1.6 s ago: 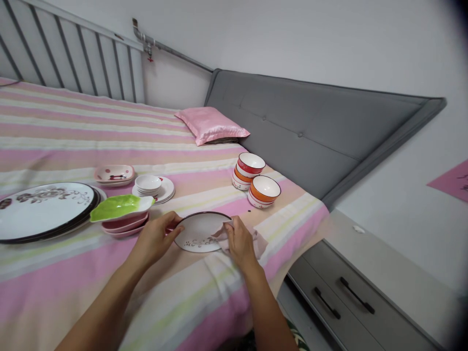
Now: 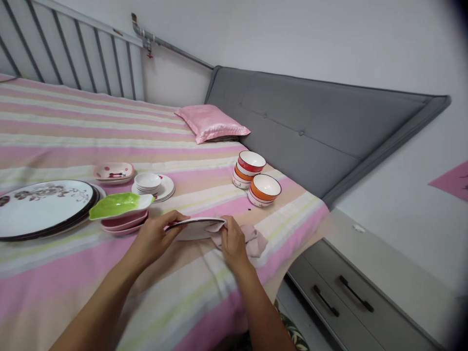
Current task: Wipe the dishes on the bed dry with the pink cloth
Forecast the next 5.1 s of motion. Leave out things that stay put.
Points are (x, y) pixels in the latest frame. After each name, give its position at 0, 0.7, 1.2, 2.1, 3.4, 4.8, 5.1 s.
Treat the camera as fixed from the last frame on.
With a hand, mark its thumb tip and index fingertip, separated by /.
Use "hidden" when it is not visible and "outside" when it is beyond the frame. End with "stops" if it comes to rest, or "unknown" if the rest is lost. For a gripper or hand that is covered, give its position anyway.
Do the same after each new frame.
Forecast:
small white floral plate with dark rim: (196, 228) (194, 226) (206, 232) (203, 226) (202, 232) (226, 245) (228, 248)
pink cloth: (243, 240) (245, 241) (248, 238) (242, 239) (244, 238) (242, 236) (240, 228)
left hand: (186, 224)/(188, 222) (178, 225)/(179, 221) (197, 227)/(202, 218) (186, 220)/(188, 216) (189, 221)/(179, 226) (241, 275)/(239, 236) (230, 278)/(241, 241)
right hand: (225, 228)/(218, 218) (223, 231)/(216, 221) (233, 229)/(221, 217) (226, 226)/(223, 222) (223, 228)/(213, 218) (242, 218)/(231, 204) (238, 209)/(222, 204)

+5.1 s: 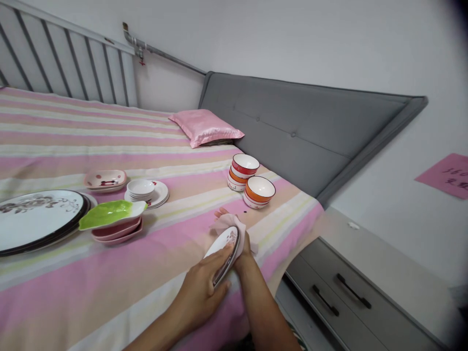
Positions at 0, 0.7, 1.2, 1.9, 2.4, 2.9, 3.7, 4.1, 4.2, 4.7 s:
small white floral plate with dark rim: (223, 253) (195, 253) (210, 244) (199, 237) (195, 237) (203, 238) (200, 241) (206, 239) (205, 239) (196, 237)
pink cloth: (235, 232) (237, 247) (237, 245) (239, 249) (234, 249) (228, 247) (243, 252) (228, 245) (228, 247) (240, 250)
left hand: (225, 284)/(236, 244) (207, 257)/(215, 247) (204, 268)/(215, 264) (195, 227)/(194, 224) (192, 225)/(193, 221) (199, 231)/(204, 231) (194, 232)/(206, 249) (192, 230)/(195, 256) (191, 229)/(195, 254) (178, 220)/(193, 224)
right hand: (233, 213)/(217, 208) (183, 256)/(178, 228) (232, 216)/(214, 217) (227, 219)/(220, 219) (221, 228)/(224, 217) (228, 225)/(225, 219) (213, 227)/(208, 217) (231, 216)/(229, 212) (231, 219)/(228, 214) (222, 237)/(217, 225)

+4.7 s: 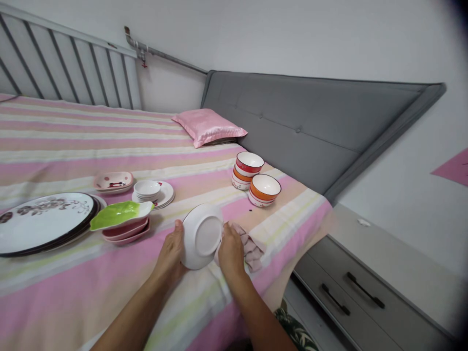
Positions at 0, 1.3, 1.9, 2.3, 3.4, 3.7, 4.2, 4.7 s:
small white floral plate with dark rim: (202, 236) (202, 236) (208, 238) (204, 237) (211, 240) (210, 231) (221, 238) (200, 246)
pink cloth: (246, 249) (230, 246) (230, 251) (229, 252) (229, 247) (249, 251) (235, 243) (250, 250)
left hand: (183, 220)/(198, 223) (185, 221)/(195, 220) (197, 227)/(209, 229) (195, 226)/(209, 229) (205, 233)/(216, 237) (215, 251)/(213, 228) (224, 259)/(226, 251) (200, 264)/(207, 259)
right hand: (228, 235)/(223, 224) (227, 228)/(228, 216) (225, 225)/(226, 222) (209, 240)/(207, 234) (230, 224)/(225, 219) (210, 241)/(199, 238) (243, 216)/(239, 209) (215, 241)/(205, 228)

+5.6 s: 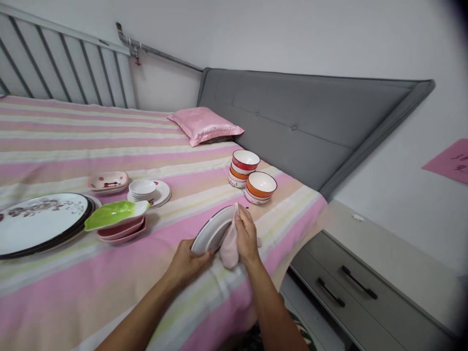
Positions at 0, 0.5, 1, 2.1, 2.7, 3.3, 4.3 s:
pink cloth: (231, 244) (232, 245) (245, 247) (242, 247) (237, 240) (230, 247) (228, 248)
left hand: (214, 250)/(214, 250) (209, 253)/(203, 260) unknown
right hand: (238, 215)/(236, 203) (238, 216)/(235, 210) (203, 237)/(191, 231) (199, 235)/(186, 228) (248, 206)/(240, 206) (235, 214)/(229, 207) (232, 215)/(231, 204)

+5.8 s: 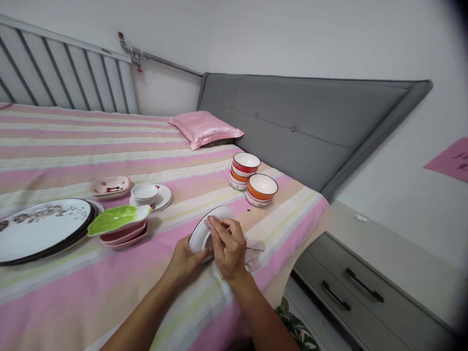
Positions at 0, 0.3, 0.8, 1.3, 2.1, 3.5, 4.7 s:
pink cloth: (248, 254) (248, 255) (230, 254) (231, 257) (249, 252) (224, 255) (231, 265)
left hand: (213, 246)/(211, 241) (212, 247)/(211, 239) (213, 246)/(211, 234) (212, 247)/(211, 236) (198, 245)/(204, 229) (210, 244)/(212, 244) (201, 237)/(201, 233)
right hand: (215, 232)/(212, 217) (218, 231)/(210, 222) (234, 224)/(229, 218) (226, 226)/(221, 220) (203, 247)/(195, 246) (223, 225)/(220, 222) (237, 252)/(237, 244)

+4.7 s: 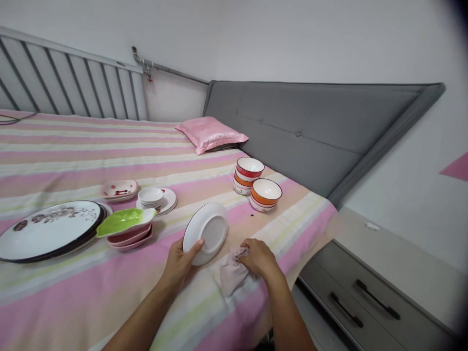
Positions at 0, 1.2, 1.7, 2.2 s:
small white floral plate with dark rim: (205, 234) (213, 243) stops
left hand: (204, 241)/(205, 237) (210, 256)/(226, 251) (210, 257)/(226, 253) (202, 256)/(209, 235)

